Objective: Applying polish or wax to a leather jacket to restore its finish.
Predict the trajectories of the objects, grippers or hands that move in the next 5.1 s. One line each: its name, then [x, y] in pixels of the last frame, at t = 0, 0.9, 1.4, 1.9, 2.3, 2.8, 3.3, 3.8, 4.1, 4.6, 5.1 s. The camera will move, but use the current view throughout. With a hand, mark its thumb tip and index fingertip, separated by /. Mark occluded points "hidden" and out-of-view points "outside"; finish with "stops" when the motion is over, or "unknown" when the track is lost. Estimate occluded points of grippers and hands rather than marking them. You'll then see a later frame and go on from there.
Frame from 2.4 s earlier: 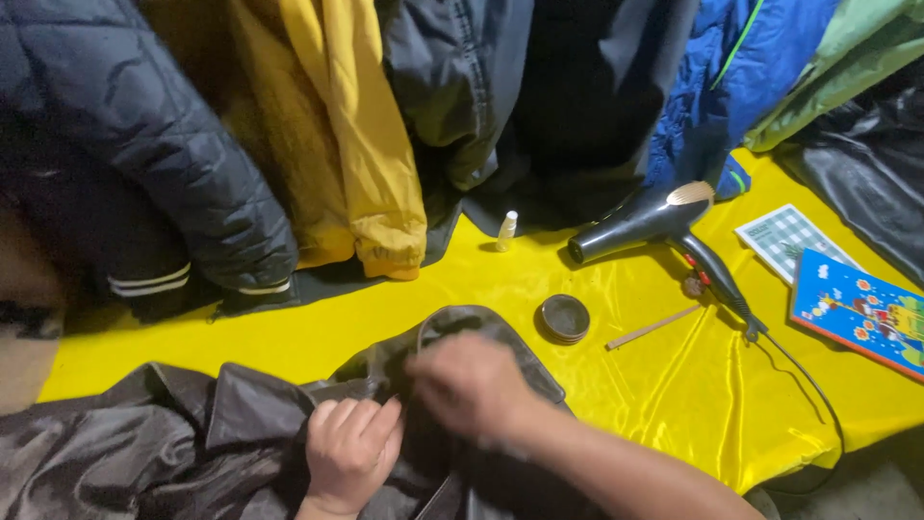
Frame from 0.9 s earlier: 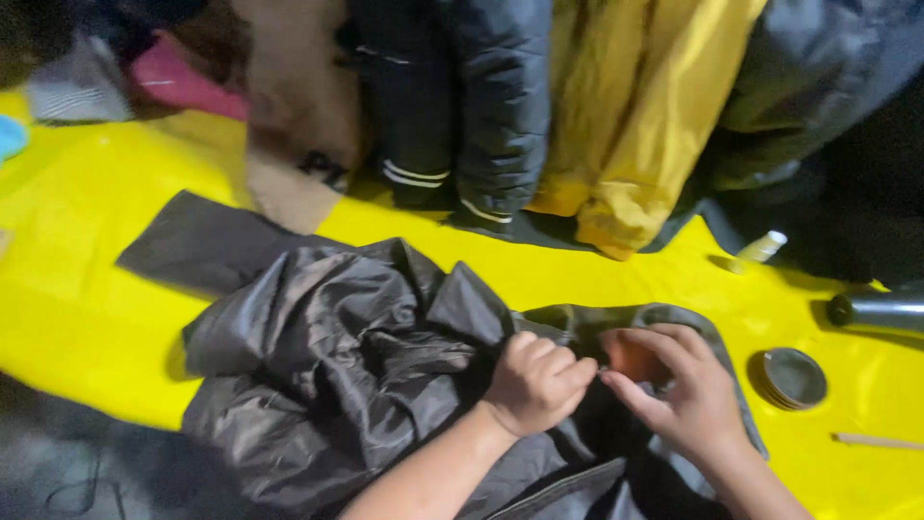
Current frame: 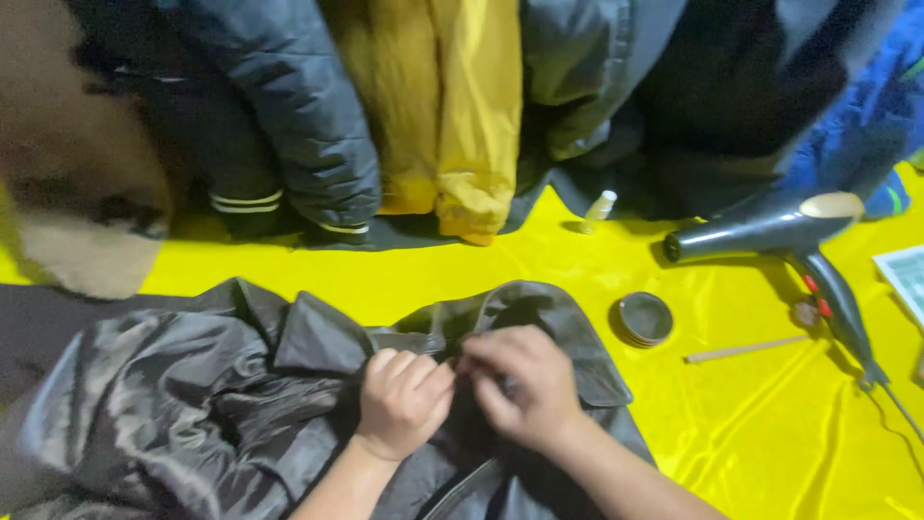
dark leather jacket: [321, 419] [360, 420] [366, 417] [328, 442] [322, 431] [324, 431] [338, 435] [354, 440] [361, 443] [353, 448] [335, 449]
orange polish sponge: [498, 376] [511, 365] [544, 332] [548, 318] [556, 326] [556, 313] [529, 344] [543, 317] [503, 348] [521, 328] [550, 317]
left hand: [449, 366]/[444, 380] [449, 356]/[453, 369] [458, 354]/[459, 361] [457, 364]/[462, 366] [460, 362]/[460, 360] [474, 373]/[473, 368] [464, 371]/[470, 365] [420, 369]/[400, 356] [414, 390]/[414, 376] [407, 388]/[411, 381] [406, 407]/[415, 395]
right hand: [479, 368]/[465, 348] [491, 350]/[479, 336] [525, 321]/[514, 308] [530, 310]/[525, 289] [537, 310]/[526, 307] [531, 301]/[535, 282] [510, 339]/[505, 315] [527, 324]/[532, 291] [488, 350]/[475, 321] [508, 339]/[502, 309] [532, 320]/[530, 290]

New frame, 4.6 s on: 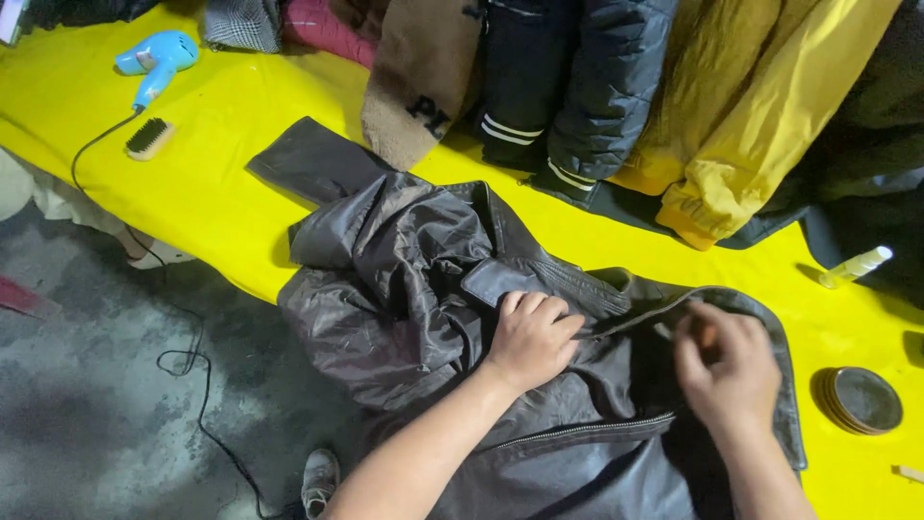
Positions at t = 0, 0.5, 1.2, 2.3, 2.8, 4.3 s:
dark leather jacket: [508, 350] [499, 340] [490, 334] [488, 340] [491, 341] [506, 358]
orange polish sponge: [705, 334] [747, 335] [663, 378] [663, 347] hidden [627, 364]
left hand: [571, 329]/[578, 325] [564, 342]/[578, 337] [578, 346]/[579, 343] [586, 336]/[597, 336] [592, 333]/[605, 344] [582, 323]/[591, 324]
right hand: [685, 337]/[692, 308] [723, 331]/[738, 300] [636, 369]/[646, 335] [643, 328]/[643, 317] [608, 367]/[602, 356] [601, 348]/[608, 331]

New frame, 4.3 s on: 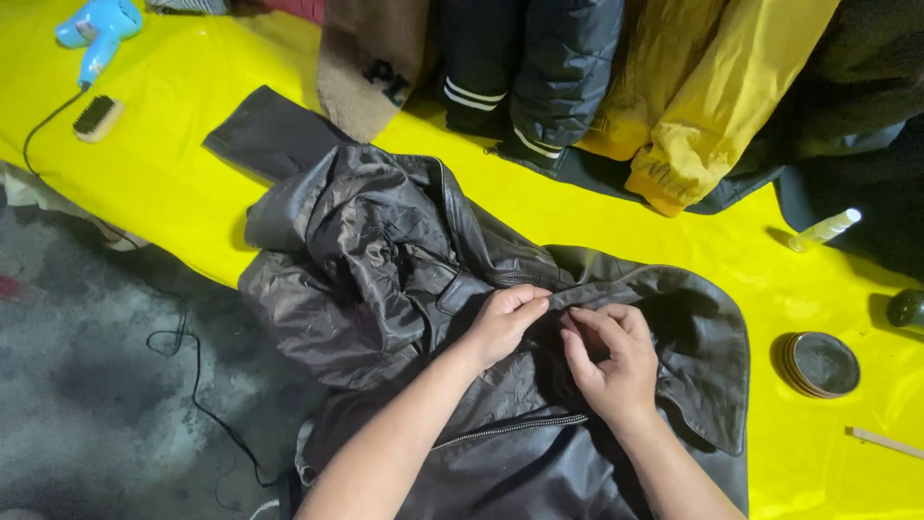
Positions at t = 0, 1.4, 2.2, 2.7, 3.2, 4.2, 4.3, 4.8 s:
dark leather jacket: [474, 339] [461, 332] [452, 323] [455, 322] [454, 324] [473, 337] [473, 335] [459, 330]
right hand: [567, 328]/[573, 310] [596, 324]/[600, 309] [570, 328]/[569, 312] [578, 327]/[579, 311] [569, 334]/[567, 322] [560, 340]/[559, 326] [568, 334]/[567, 322] [587, 321]/[588, 312]

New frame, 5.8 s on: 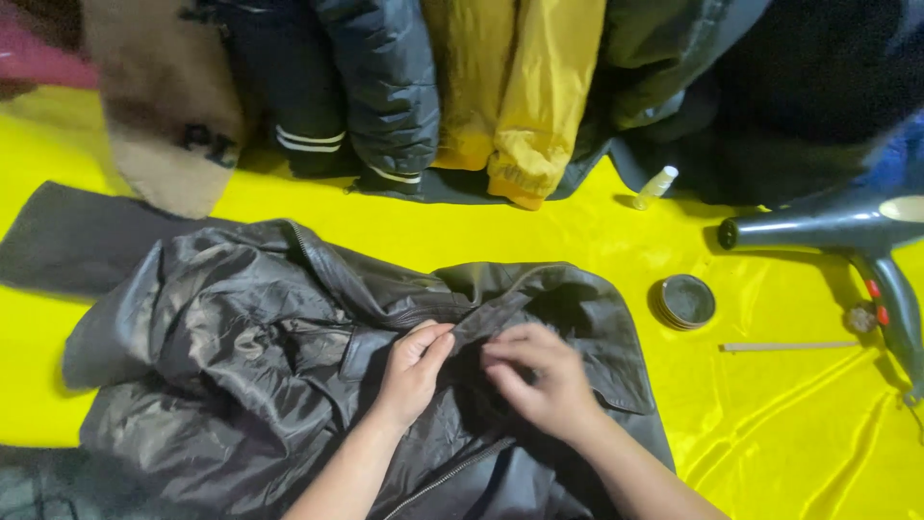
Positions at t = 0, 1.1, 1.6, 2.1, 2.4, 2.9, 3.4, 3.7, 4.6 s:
dark leather jacket: [358, 384] [352, 380] [385, 381] [381, 379] [373, 379] [360, 383] [361, 381] [364, 373] [366, 368]
orange polish sponge: hidden [689, 293] hidden hidden hidden [701, 283] [683, 271] [524, 299] [526, 293]
left hand: [450, 334]/[460, 341] [450, 335]/[460, 340] [458, 329]/[463, 322] [456, 326]/[466, 323] [456, 329]/[464, 327] [455, 331]/[467, 337] [458, 318]/[473, 315] [476, 299]/[486, 293] [489, 311]/[496, 305]
right hand: [490, 365]/[484, 357] [682, 287]/[677, 279] [689, 284]/[678, 275] [687, 278]/[684, 270] [684, 288]/[677, 279] [696, 277]/[694, 268] [668, 268]/[675, 253] [524, 295]/[520, 281] [510, 309]/[505, 294]

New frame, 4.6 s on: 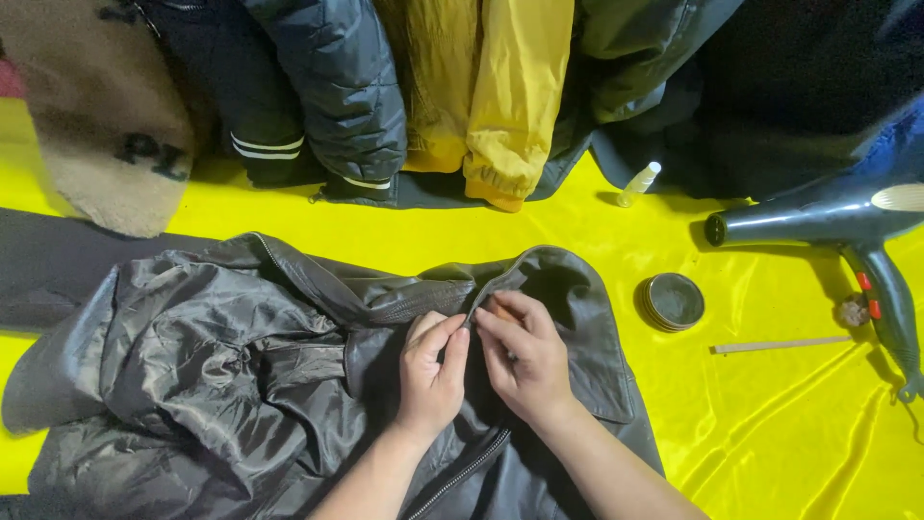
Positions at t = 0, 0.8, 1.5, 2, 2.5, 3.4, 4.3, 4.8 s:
dark leather jacket: [329, 402] [332, 401] [333, 397] [335, 401] [336, 404] [337, 403] [342, 409] [348, 417]
orange polish sponge: [501, 311] [516, 317] [512, 332] [514, 331] [510, 335] [511, 337] [517, 330] [519, 329]
left hand: [462, 331]/[471, 323] [456, 327]/[470, 326] [467, 331]/[474, 327] [476, 337]/[485, 332] [472, 333]/[484, 335] [479, 337]/[490, 331] [475, 331]/[485, 327] [473, 329]/[484, 326]
right hand: [485, 328]/[479, 313] [513, 322]/[505, 320] [492, 331]/[496, 309] [490, 327]/[489, 327] [498, 327]/[497, 328] [488, 332]/[491, 331] [492, 329]/[510, 314] [502, 327]/[517, 309]

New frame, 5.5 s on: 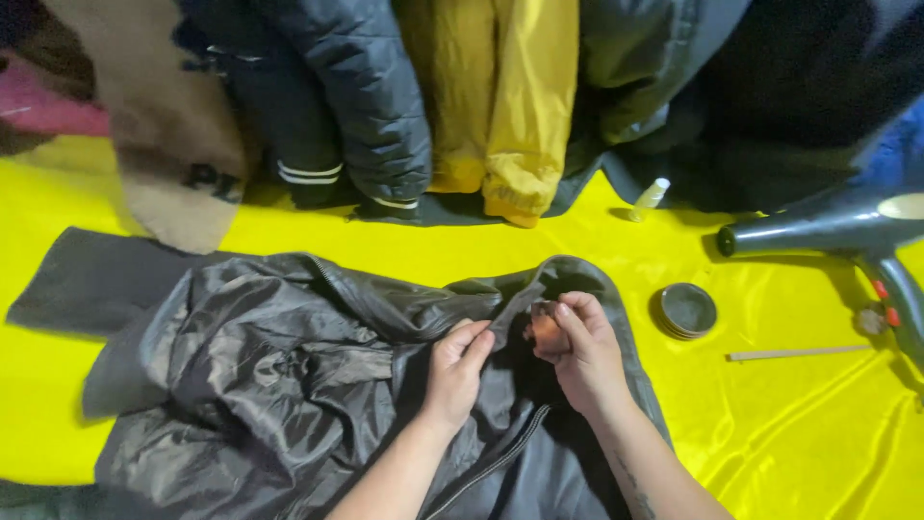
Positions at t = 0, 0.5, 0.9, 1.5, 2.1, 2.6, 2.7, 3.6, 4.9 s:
orange polish sponge: [549, 329] [729, 290] [689, 301] [691, 298] [691, 299] [669, 303] [602, 327] [537, 336] [534, 340]
right hand: [560, 307]/[564, 299] [694, 287]/[705, 268] [674, 306]/[680, 293] [682, 304]/[686, 291] [688, 297]/[685, 293] [645, 303]/[648, 293] [580, 334]/[583, 311] [514, 336]/[523, 320] [504, 338]/[518, 329]

